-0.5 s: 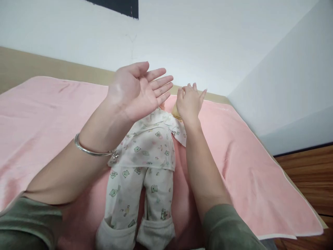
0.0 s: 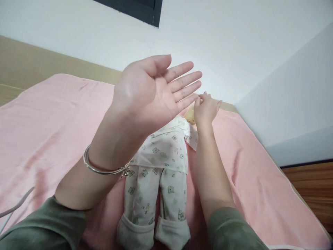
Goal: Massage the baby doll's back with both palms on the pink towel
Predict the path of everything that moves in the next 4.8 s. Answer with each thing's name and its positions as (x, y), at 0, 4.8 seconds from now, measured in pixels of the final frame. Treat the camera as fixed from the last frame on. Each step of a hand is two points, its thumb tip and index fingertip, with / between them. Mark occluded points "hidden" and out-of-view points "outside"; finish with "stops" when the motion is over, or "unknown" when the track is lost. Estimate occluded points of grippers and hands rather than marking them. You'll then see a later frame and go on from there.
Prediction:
left hand: (157, 71)/(191, 59) (211, 99)/(234, 75)

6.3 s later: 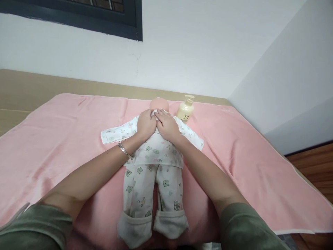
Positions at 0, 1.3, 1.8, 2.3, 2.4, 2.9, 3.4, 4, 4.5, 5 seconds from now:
left hand: (152, 115)/(155, 111) (149, 115)/(153, 113) (149, 117)/(153, 113) (154, 119)/(156, 118) (154, 117)/(154, 120) (155, 119)/(156, 119) (156, 121)/(158, 120) (155, 121)/(156, 119) (154, 118)/(154, 117) (154, 122)/(158, 122)
right hand: (158, 119)/(153, 112) (154, 127)/(155, 116) (155, 124)/(156, 115) (159, 119)/(163, 116) (159, 121)/(163, 119) (161, 119)/(163, 119) (160, 119)/(161, 117) (160, 118)/(162, 116) (158, 120)/(158, 120) (159, 121)/(159, 116)

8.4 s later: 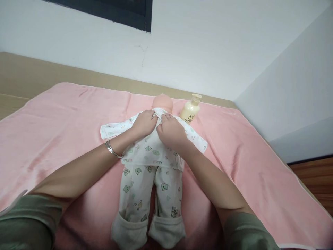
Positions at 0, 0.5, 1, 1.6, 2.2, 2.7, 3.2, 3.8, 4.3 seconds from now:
right hand: (161, 122)/(161, 117) (161, 122)/(162, 116) (161, 121)/(163, 114) (162, 122)/(164, 114) (162, 117)/(164, 112) (166, 115)/(164, 117) (164, 118)/(163, 117) (164, 119)/(163, 118) (162, 122)/(162, 119)

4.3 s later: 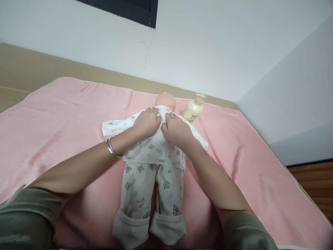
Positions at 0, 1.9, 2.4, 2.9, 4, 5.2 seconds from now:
right hand: (165, 121)/(165, 118) (164, 119)/(162, 108) (164, 119)/(162, 107) (169, 116)/(164, 106) (193, 95)/(193, 88) (193, 99)/(191, 94)

